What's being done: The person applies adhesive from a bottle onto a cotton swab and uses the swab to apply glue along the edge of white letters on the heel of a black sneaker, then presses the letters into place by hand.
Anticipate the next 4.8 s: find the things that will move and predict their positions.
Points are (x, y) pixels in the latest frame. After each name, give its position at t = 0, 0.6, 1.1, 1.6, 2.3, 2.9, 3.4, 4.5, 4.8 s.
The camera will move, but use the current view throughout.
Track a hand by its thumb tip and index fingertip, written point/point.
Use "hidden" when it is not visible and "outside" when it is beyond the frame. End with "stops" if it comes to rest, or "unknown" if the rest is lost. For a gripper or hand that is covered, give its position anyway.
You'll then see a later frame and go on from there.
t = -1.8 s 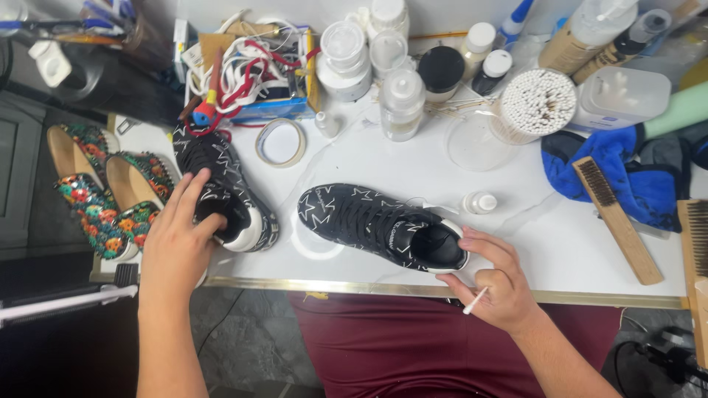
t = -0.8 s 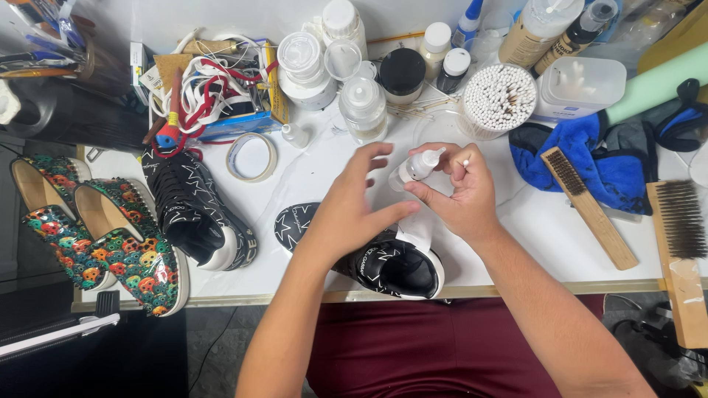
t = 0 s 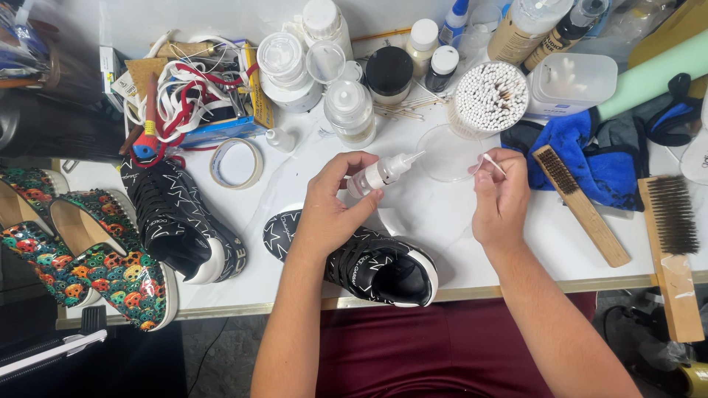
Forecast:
white cotton swab: (493, 165) (438, 126) (447, 173) stops
round clear plastic lid: (448, 153) (416, 105) stops
left hand: (379, 193)/(372, 160) (372, 188)/(364, 158) (381, 193)/(371, 167) (382, 194)/(373, 170) (388, 199)/(377, 173) (389, 199)/(376, 175) (389, 199)/(377, 176) (384, 196)/(367, 179) (369, 198)/(364, 152)
right hand: (484, 172)/(485, 170) (431, 149)/(429, 125) (459, 178)/(456, 183) (454, 179)/(452, 180) (451, 180)/(448, 182) (451, 178)/(449, 183) (451, 180)/(449, 185) (457, 177)/(445, 186) (458, 177)/(446, 183)

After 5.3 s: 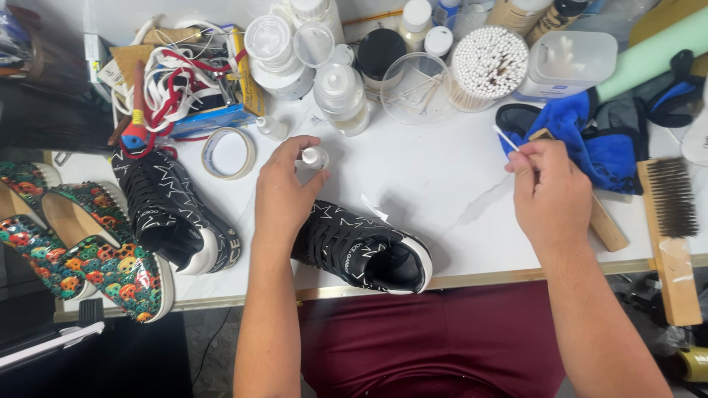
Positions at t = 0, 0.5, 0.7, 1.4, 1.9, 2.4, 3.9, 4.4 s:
black sneaker with white stars: (348, 245) (348, 245) (348, 245) (315, 277) (276, 278) (278, 267) (329, 245) (333, 254)
white cotton swab: (507, 139) (508, 140) (501, 146) (409, 177) (335, 203) (321, 164) (420, 263) (409, 254)
left hand: (327, 174)/(314, 142) (338, 235)/(312, 213) (435, 320)/(421, 303) (375, 339)/(353, 320) (300, 354)/(278, 349) (297, 352)/(268, 328) (350, 302)/(342, 296) (393, 307)/(381, 277)
right hand: (516, 155)/(527, 157) (516, 158)/(522, 160) (506, 165)/(514, 165) (469, 188)/(477, 185) (345, 206)/(344, 206) (330, 170)/(331, 169) (435, 267)/(427, 268) (423, 261)/(417, 260)

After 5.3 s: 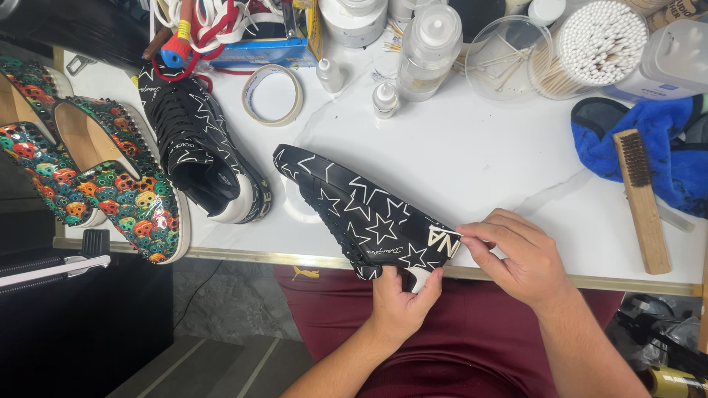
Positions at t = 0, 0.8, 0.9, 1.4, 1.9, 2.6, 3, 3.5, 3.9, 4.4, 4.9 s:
white cotton swab: (455, 232) (445, 236) (445, 233) (443, 238) (444, 230) (442, 229) (444, 238) (443, 231) (442, 240) stops
left hand: (438, 274)/(423, 248) (437, 275)/(422, 248) (438, 274)/(421, 247) (438, 274)/(421, 246) (438, 274)/(421, 247) (438, 273)/(422, 244) (438, 273)/(423, 247) (438, 272)/(422, 244) (438, 271)/(423, 245) (440, 273)/(424, 244) (414, 285)/(403, 253)
right hand: (463, 239)/(463, 226) (462, 240)/(457, 228) (462, 238)/(457, 226) (460, 242)/(454, 228) (463, 237)/(457, 224) (461, 235)/(458, 224) (461, 238)/(457, 228) (461, 236)/(457, 226) (461, 241)/(455, 231) (457, 239)/(454, 230) (452, 236)/(448, 231)

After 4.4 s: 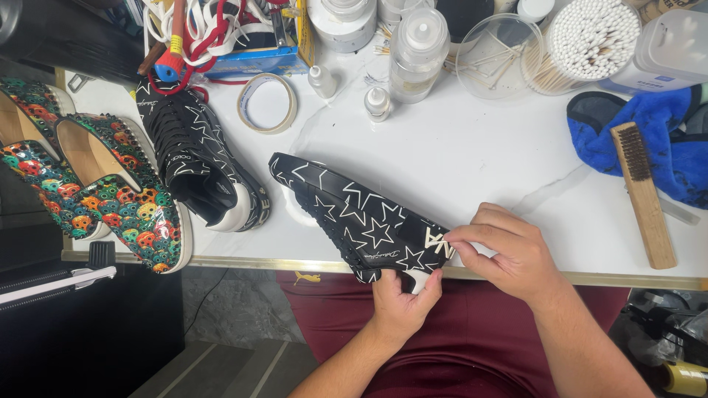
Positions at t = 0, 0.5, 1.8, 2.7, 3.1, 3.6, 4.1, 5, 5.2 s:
black sneaker with white stars: (365, 221) (358, 216) (361, 191) stops
white cotton swab: (438, 240) (435, 241) (432, 234) (426, 240) (425, 243) (428, 237) (424, 245) stops
left hand: (438, 274)/(421, 246) (412, 286)/(400, 255) (419, 277)/(397, 263) stops
right hand: (454, 240)/(451, 231) (449, 237)/(445, 232) (446, 235)/(439, 226) (442, 243)/(435, 231) (440, 245)/(435, 232) (440, 242)/(436, 230) (438, 250)/(433, 237) stops

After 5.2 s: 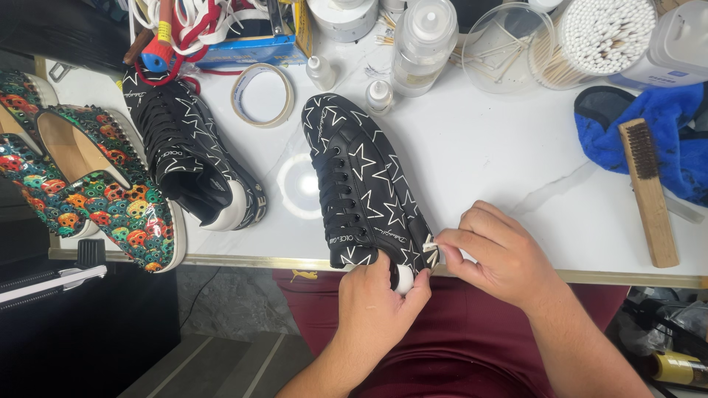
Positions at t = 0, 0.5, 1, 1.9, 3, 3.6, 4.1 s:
black sneaker with white stars: (366, 189) (366, 190) (364, 196) (359, 184) (360, 186) (358, 189) (346, 181)
white cotton swab: (431, 244) (431, 247) (434, 241) (416, 235) (435, 235) (478, 192) (514, 171)
left hand: (427, 276)/(401, 262) (428, 276)/(400, 265) (419, 281)/(398, 266) (402, 267)/(392, 237) (401, 267)/(390, 236) (366, 287)/(347, 268) (376, 124)/(355, 80)
right hand: (445, 249)/(441, 236) (445, 248)/(442, 238) (447, 244)/(441, 236) (429, 237)/(420, 229) (446, 232)/(447, 228) (489, 199)/(495, 188) (509, 172)/(516, 168)

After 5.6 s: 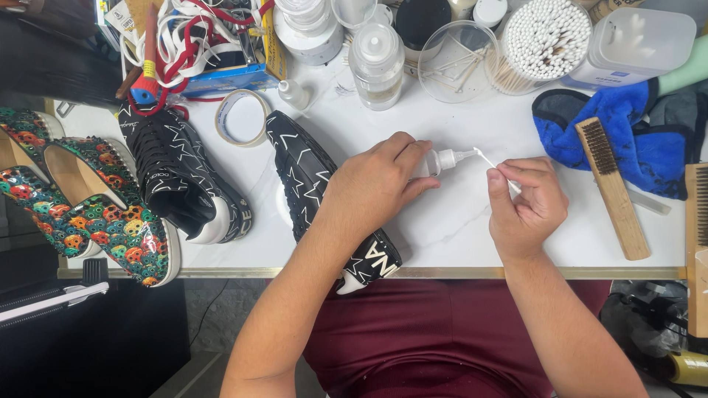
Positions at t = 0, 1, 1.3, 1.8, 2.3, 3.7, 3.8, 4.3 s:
black sneaker with white stars: (315, 193) (315, 193) (315, 193) (315, 193) (315, 193) (314, 208) stops
small glue bottle with nozzle: (436, 163) (437, 165) (435, 164) (424, 150) (403, 127) (394, 132) stops
white cotton swab: (492, 165) (484, 163) (484, 162) (486, 157) (486, 157) (395, 228) (397, 225) hidden
left hand: (436, 186)/(425, 147) (438, 189)/(424, 151) (437, 189)/(423, 149) (429, 171)/(419, 133) (407, 146)/(398, 105) (382, 288)/(358, 270) (382, 288)/(360, 269) (379, 283)/(362, 263)
right hand: (490, 169)/(502, 170) (484, 169)/(496, 173) (484, 169)/(496, 173) (499, 161)/(497, 165) (487, 168)/(497, 167) (396, 243)/(383, 246) (398, 241)/(386, 244) (411, 239)/(386, 242)

